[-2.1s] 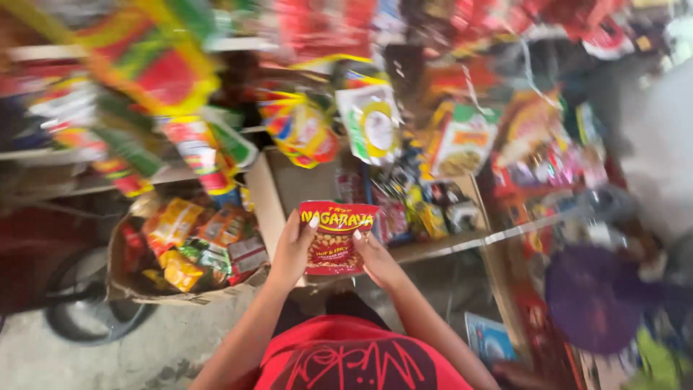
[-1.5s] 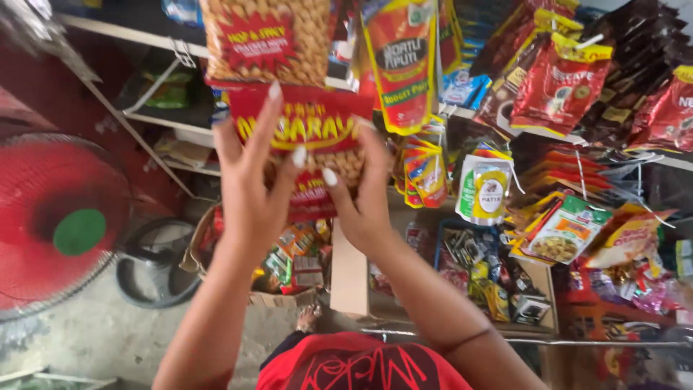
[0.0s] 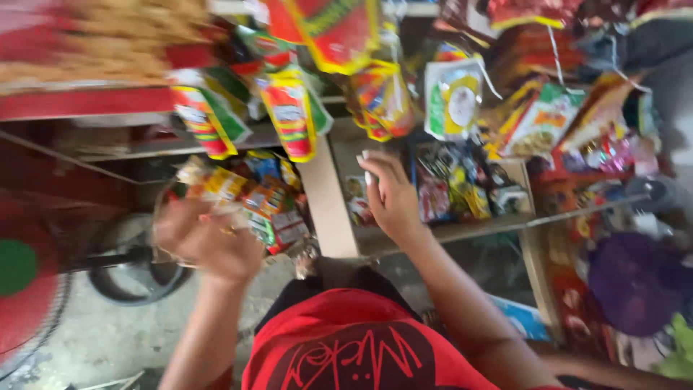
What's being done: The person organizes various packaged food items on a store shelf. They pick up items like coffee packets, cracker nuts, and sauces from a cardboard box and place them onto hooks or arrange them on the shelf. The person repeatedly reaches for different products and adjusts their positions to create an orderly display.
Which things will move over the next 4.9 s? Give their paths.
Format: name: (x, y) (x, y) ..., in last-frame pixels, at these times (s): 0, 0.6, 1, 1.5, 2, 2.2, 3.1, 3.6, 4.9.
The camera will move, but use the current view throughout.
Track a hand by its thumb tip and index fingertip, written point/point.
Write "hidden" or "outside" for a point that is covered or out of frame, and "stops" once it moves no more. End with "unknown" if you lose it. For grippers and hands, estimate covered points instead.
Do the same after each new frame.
McCormick curry mix packet: hidden (367, 174) (367, 174) (367, 174) (376, 177) (384, 183) (456, 189) (458, 160) (388, 54)
red Nescafe Classic packet: hidden (375, 199) (375, 199) (372, 201) (369, 203) (371, 203) (457, 203) (472, 196) (479, 283)
left hand: (245, 209)/(230, 196) (353, 205)/(358, 188) (353, 204)/(353, 198) (372, 216)/(375, 209) (363, 226)/(366, 217) (371, 221)/(367, 220) (407, 171)/(401, 160) (404, 150)/(406, 143) (328, 121)/(321, 132)
right hand: (374, 181)/(365, 160) (387, 208)/(386, 198) (372, 205)/(366, 196) (366, 197)/(363, 195) (379, 197)/(376, 197) (381, 202)/(379, 201) (450, 196)/(446, 178) (462, 174)/(458, 157) (403, 68)/outside

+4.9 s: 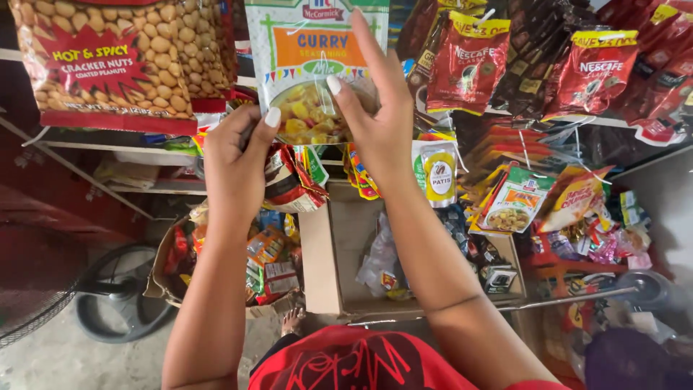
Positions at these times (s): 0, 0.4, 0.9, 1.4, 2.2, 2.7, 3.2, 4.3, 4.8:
McCormick curry mix packet: (317, 67) (299, 80) stops
red Nescafe Classic packet: (290, 182) (272, 188) (359, 206) (405, 204) (381, 152) (293, 59) (291, 56) hidden hidden
crumpled white plastic bag: (379, 260) (379, 260) (379, 260) (379, 260) (379, 260) (379, 260) (379, 260) (379, 260) (387, 238)
left hand: (276, 114)/(275, 126) (230, 146)/(254, 145) (310, 199)/(328, 179) (385, 214)/(363, 195) (352, 163)/(327, 159) (283, 72)/(255, 68) (290, 64)/(265, 43) (382, 279)/(388, 277) (371, 262)/(373, 256)
right hand: (340, 88)/(360, 29) (349, 119)/(368, 70) (355, 242)/(358, 249) (420, 216)/(451, 168) (419, 128)/(435, 102) unknown

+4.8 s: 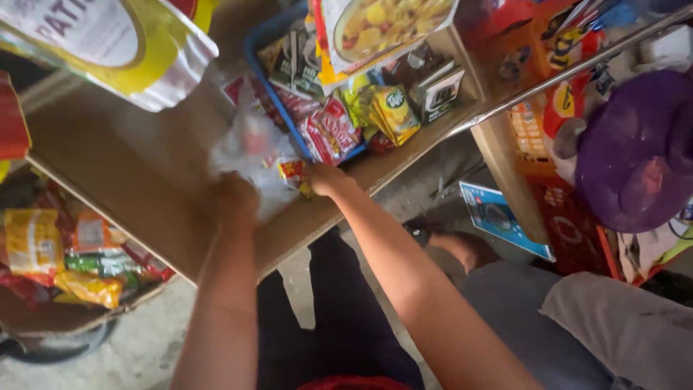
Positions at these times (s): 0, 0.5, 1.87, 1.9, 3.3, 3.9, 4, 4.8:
crumpled white plastic bag: (247, 157) (246, 176) (200, 152) stops
left hand: (264, 186)/(264, 175) (264, 190)/(275, 177) (212, 180)/(191, 172) (215, 181)/(196, 171) unknown
right hand: (313, 181)/(301, 175) (301, 180)/(314, 166) (286, 146)/(277, 152) (286, 146)/(277, 152) unknown

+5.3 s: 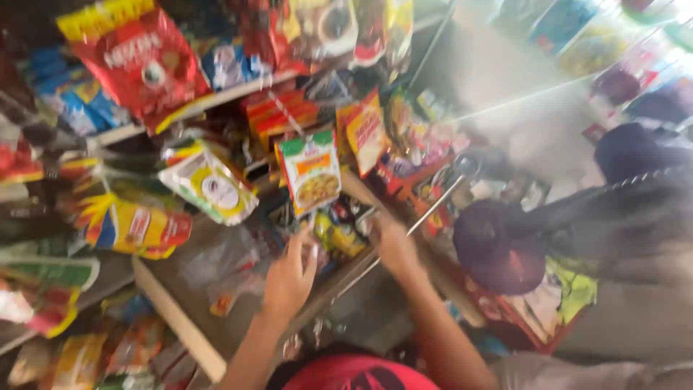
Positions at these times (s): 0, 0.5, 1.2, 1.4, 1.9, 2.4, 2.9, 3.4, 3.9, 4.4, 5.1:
yellow Blend 45 coffee packet: (397, 27) (397, 27) outside (399, 2) (283, 239) (257, 258) hidden hidden hidden hidden hidden
red Nescafe Classic packet: (370, 35) (370, 35) (370, 35) (370, 35) (370, 35) (370, 35) (370, 35) outside outside (317, 142) hidden
left hand: (312, 246)/(307, 224) (335, 164)/(330, 135) (387, 20)/(362, 4) (385, 39)/(359, 16) (289, 251)/(279, 249) (280, 264)/(266, 255) (341, 103)/(339, 82) (347, 17)/outside outside (310, 149)/(286, 133) (255, 259)/(239, 252)
right hand: (373, 225)/(370, 218) (425, 121)/(424, 107) (403, 14)/(400, 10) (410, 38)/(404, 32) (297, 250)/(295, 244) (307, 262)/(307, 258) (390, 91)/(391, 73) outside outside (336, 134)/(342, 117) (278, 253)/(275, 239)

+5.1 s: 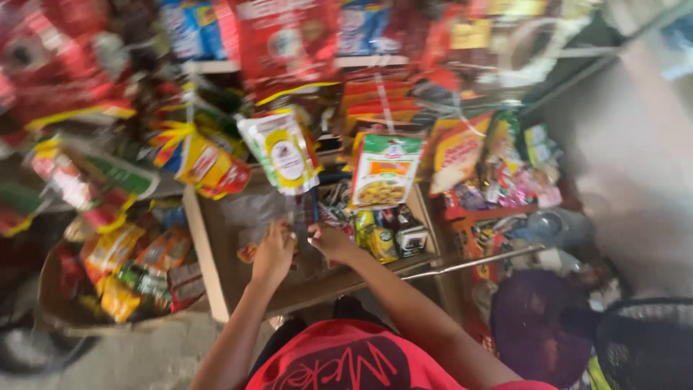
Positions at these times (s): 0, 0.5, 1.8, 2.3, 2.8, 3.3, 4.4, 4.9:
small brown coffee sachet: outside outside (565, 123) (316, 214) hidden hidden hidden hidden
green pineapple tidbits pouch: outside outside outside outside outside outside (624, 23) (332, 201)
left hand: (289, 235)/(277, 221) (474, 106)/(490, 80) (492, 141)/(510, 107) (301, 227)/(290, 212) (314, 200)/(310, 183) (464, 45)/(456, 39) (566, 94)/(545, 38) (340, 228)/(314, 209)
right hand: (311, 236)/(313, 220) (520, 112)/(522, 87) (618, 109)/(644, 74) (329, 174)/(323, 160) (423, 135)/(418, 125) (532, 52)/(549, 28) (607, 76)/(627, 50) (350, 216)/(355, 199)

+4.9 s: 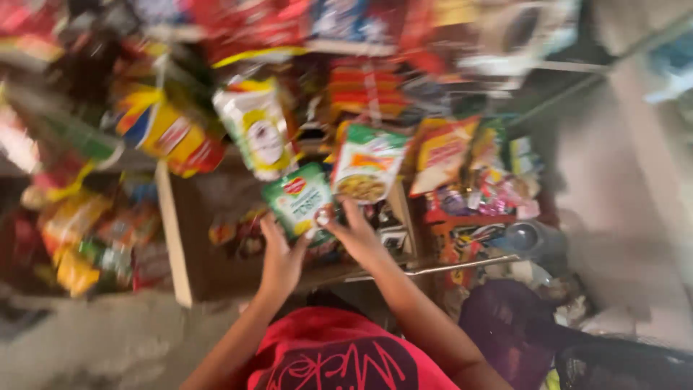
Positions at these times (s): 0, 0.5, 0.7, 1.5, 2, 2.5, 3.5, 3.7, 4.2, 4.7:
green pineapple tidbits pouch: (302, 203) (222, 239) (232, 211) (232, 211) (232, 211) (232, 211) (232, 211) (232, 211) (232, 211) hidden
red and white soy sauce pouch: hidden hidden hidden (485, 17) (495, 38) (522, 46) (337, 202) (269, 249) (211, 242) hidden
left hand: (309, 230)/(283, 209) (235, 255)/(208, 240) (266, 231)/(259, 211) (461, 63)/(448, 36) (495, 79)/(484, 74) (525, 90)/(519, 71) (340, 212)/(335, 186) (273, 252)/(262, 231) (219, 247)/(200, 239) (366, 168)/(373, 151)
right hand: (321, 219)/(328, 202) (271, 248)/(275, 238) (294, 230)/(288, 228) (503, 94)/(522, 72) (497, 91)/(498, 81) (549, 99)/(545, 83) (356, 237)/(359, 212) (290, 266)/(287, 251) (268, 256)/(270, 245) (394, 158)/(389, 143)

